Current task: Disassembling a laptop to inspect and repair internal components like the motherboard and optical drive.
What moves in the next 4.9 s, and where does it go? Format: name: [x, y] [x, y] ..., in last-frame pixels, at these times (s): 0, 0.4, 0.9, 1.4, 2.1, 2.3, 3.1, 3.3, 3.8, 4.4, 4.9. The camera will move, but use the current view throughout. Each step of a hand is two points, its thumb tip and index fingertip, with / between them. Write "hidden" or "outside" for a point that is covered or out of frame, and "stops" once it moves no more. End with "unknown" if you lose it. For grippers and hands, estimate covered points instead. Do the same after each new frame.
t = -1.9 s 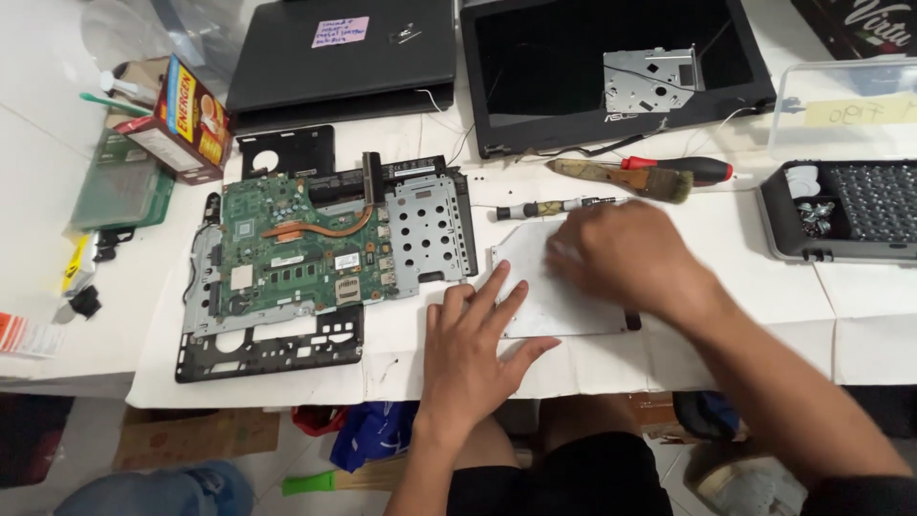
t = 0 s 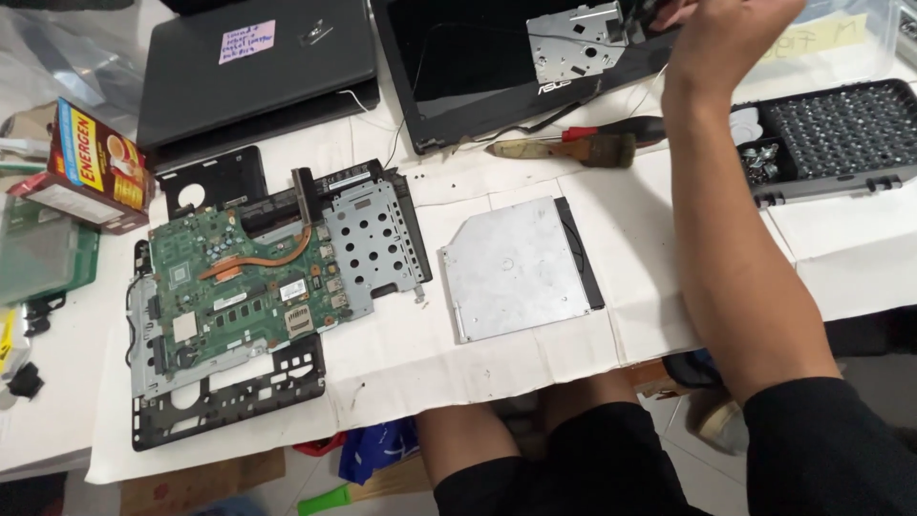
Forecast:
black and silver precision screwdriver: [662, 11] hidden hidden hidden outside outside [711, 21] [697, 40] [671, 7] outside [517, 158]
red and black handled screwdriver: [605, 132] [605, 132] [605, 132] [605, 132] [615, 122] [617, 117] [600, 121] [592, 126] [559, 114] [552, 113] [552, 113]
worn wooden paintbrush: [570, 149] [570, 149] [570, 149] [570, 149] [570, 149] [570, 149] [570, 149] [570, 149] [570, 149] [570, 149] [552, 144]
right hand: [709, 6]/[713, 4] [791, 5]/[805, 11] unknown

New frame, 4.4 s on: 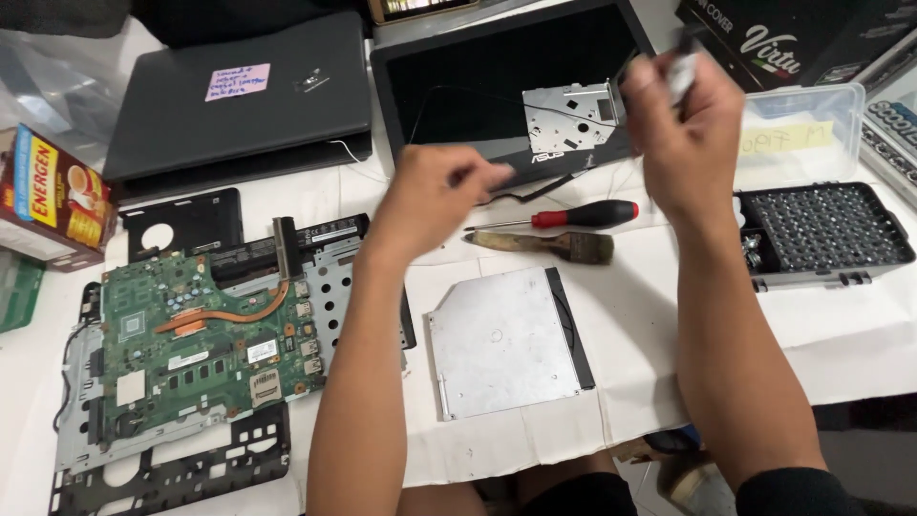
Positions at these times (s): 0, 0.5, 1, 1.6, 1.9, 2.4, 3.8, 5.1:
black and silver precision screwdriver: [678, 80] [511, 225] [546, 191] [591, 136] [543, 157] [489, 200] [496, 203] [526, 196]
worn wooden paintbrush: [549, 245] [540, 225] [533, 209] [552, 218] stops
tiny screw: hidden hidden hidden hidden hidden hidden [404, 245] [404, 213]
left hand: [502, 174]/[504, 194] [450, 189]/[449, 204] [481, 227]/[485, 237] [452, 179]/[459, 185] [445, 187]/[449, 193] [425, 248]/[434, 236] [385, 190]/[400, 205] [398, 216]/[387, 197]
right hand: [624, 76]/[625, 104] [503, 241]/[509, 220] [538, 217]/[546, 191] [591, 99]/[556, 127] [513, 149]/[517, 167] [465, 205]/[476, 208] [478, 214]/[483, 199] [514, 209]/[529, 185]

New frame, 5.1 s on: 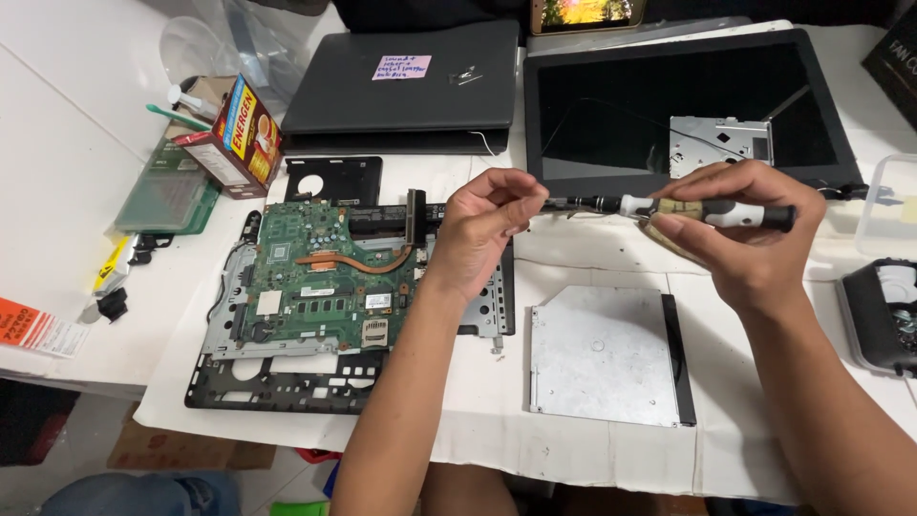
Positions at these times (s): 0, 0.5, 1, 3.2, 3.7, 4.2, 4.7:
black and silver precision screwdriver: [673, 209] [703, 183] [669, 195] hidden hidden [716, 186] [721, 183]
left hand: [537, 205]/[531, 185] [551, 215]/[556, 205] [545, 251]/[557, 246] [583, 235]/[587, 251] [577, 230]/[581, 250] [585, 228]/[600, 222] [580, 235]/[583, 236]
right hand: [657, 220]/[680, 199] [674, 174]/[684, 185] [639, 195]/[683, 229] unknown

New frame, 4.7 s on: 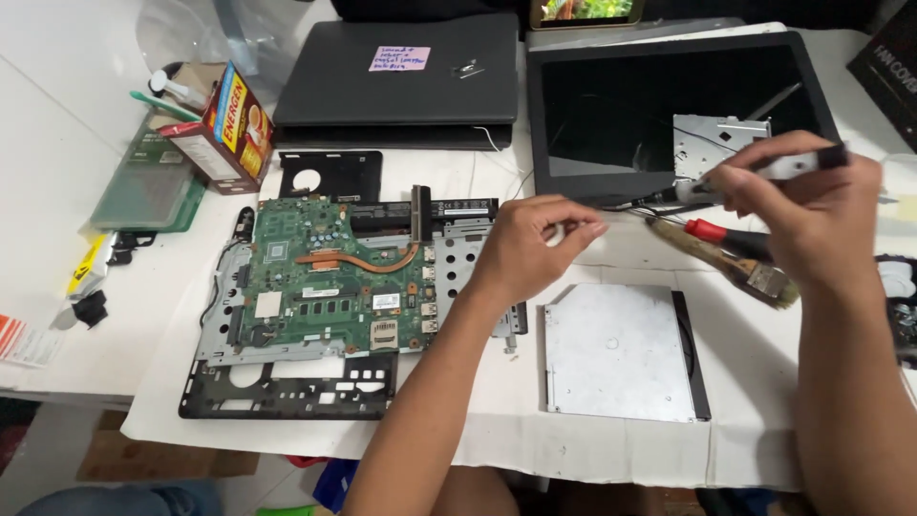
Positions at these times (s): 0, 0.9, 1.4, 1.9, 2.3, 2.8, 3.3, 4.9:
black and silver precision screwdriver: [738, 178] [701, 194] [702, 188] [675, 199] [669, 200] [666, 199] [653, 197] [635, 198]
tiny screw: hidden [574, 250] [556, 183] [560, 180] [557, 179] [555, 177] [546, 174] hidden
left hand: [596, 229]/[599, 231] [564, 244]/[567, 252] [557, 186]/[559, 191] [551, 182]/[553, 185] [549, 182]/[552, 184] [543, 179]/[547, 177] [539, 174]/[544, 180] unknown
right hand: [722, 175]/[727, 169] [673, 193]/[680, 194] [684, 201]/[697, 178] [654, 216]/[671, 191] [651, 220]/[670, 197] [646, 220]/[665, 194] [633, 215]/[659, 184] [636, 209]/[666, 188]

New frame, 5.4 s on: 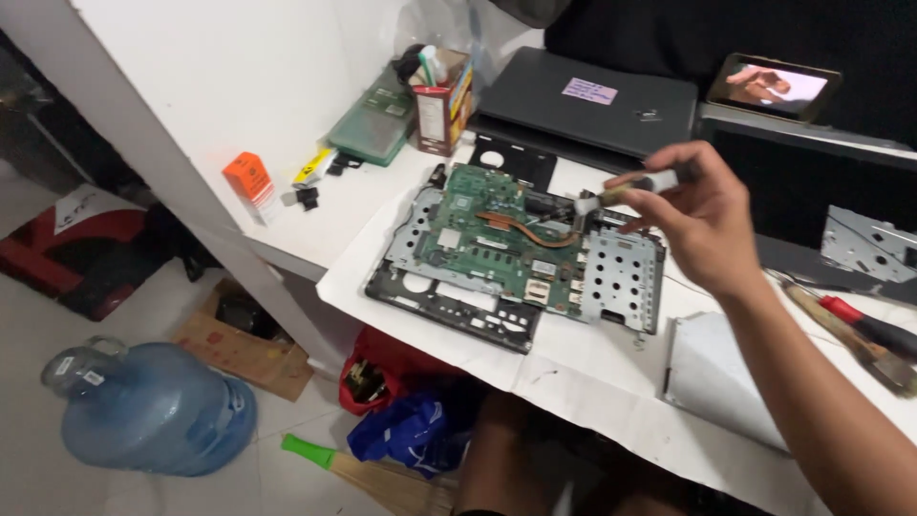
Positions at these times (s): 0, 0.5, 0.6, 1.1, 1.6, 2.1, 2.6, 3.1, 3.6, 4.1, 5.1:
black and silver precision screwdriver: [628, 189] [476, 191] [467, 187] [462, 182] [458, 186] [455, 182] [455, 180] [461, 182] [466, 182] [476, 185] [491, 178]
left hand: outside [433, 252]/[443, 240] [417, 246]/[430, 229] [438, 252]/[435, 245] [443, 250]/[434, 250] [447, 253]/[432, 246] [445, 250]/[431, 249] [445, 250]/[434, 248] [444, 247]/[435, 248] [442, 244]/[440, 245] [463, 247]/[443, 251]
right hand: [630, 198]/[649, 170] [476, 191]/[483, 142] [469, 190]/[472, 142] [462, 183]/[464, 137] [454, 192]/[454, 147] [451, 187]/[453, 143] [452, 186]/[455, 140] [458, 187]/[462, 141] [459, 188]/[463, 143] [468, 195]/[476, 147] [484, 186]/[485, 140]

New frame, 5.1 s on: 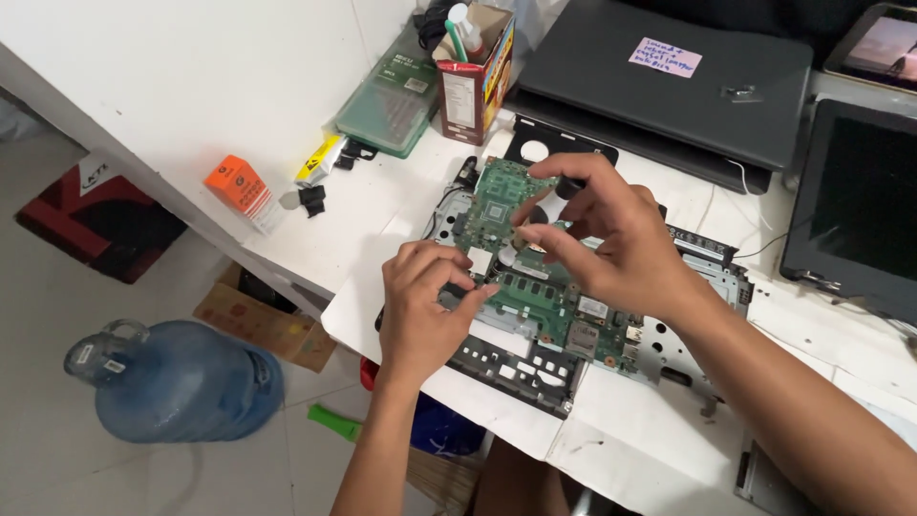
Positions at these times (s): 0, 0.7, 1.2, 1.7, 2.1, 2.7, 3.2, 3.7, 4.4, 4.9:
black and silver precision screwdriver: [536, 226] [532, 226] [523, 233] [517, 223] [523, 219] [514, 226] [508, 223] [504, 227] [489, 235] [479, 271]
left hand: [493, 288]/[468, 297] [493, 283]/[465, 293] [490, 282]/[465, 293] [488, 280]/[460, 293] [496, 289]/[465, 271] [487, 286]/[470, 277] [443, 272]/[460, 257] [446, 278]/[460, 263] [467, 289]/[470, 277] [474, 277]/[469, 281]
right hand: [525, 236]/[529, 173] [528, 229]/[534, 175] [523, 236]/[531, 192] [507, 242]/[521, 163] [517, 232]/[542, 157] [509, 246]/[520, 171] [507, 233]/[520, 161] [504, 238]/[512, 170] [484, 258]/[472, 202] [465, 231]/[472, 232]

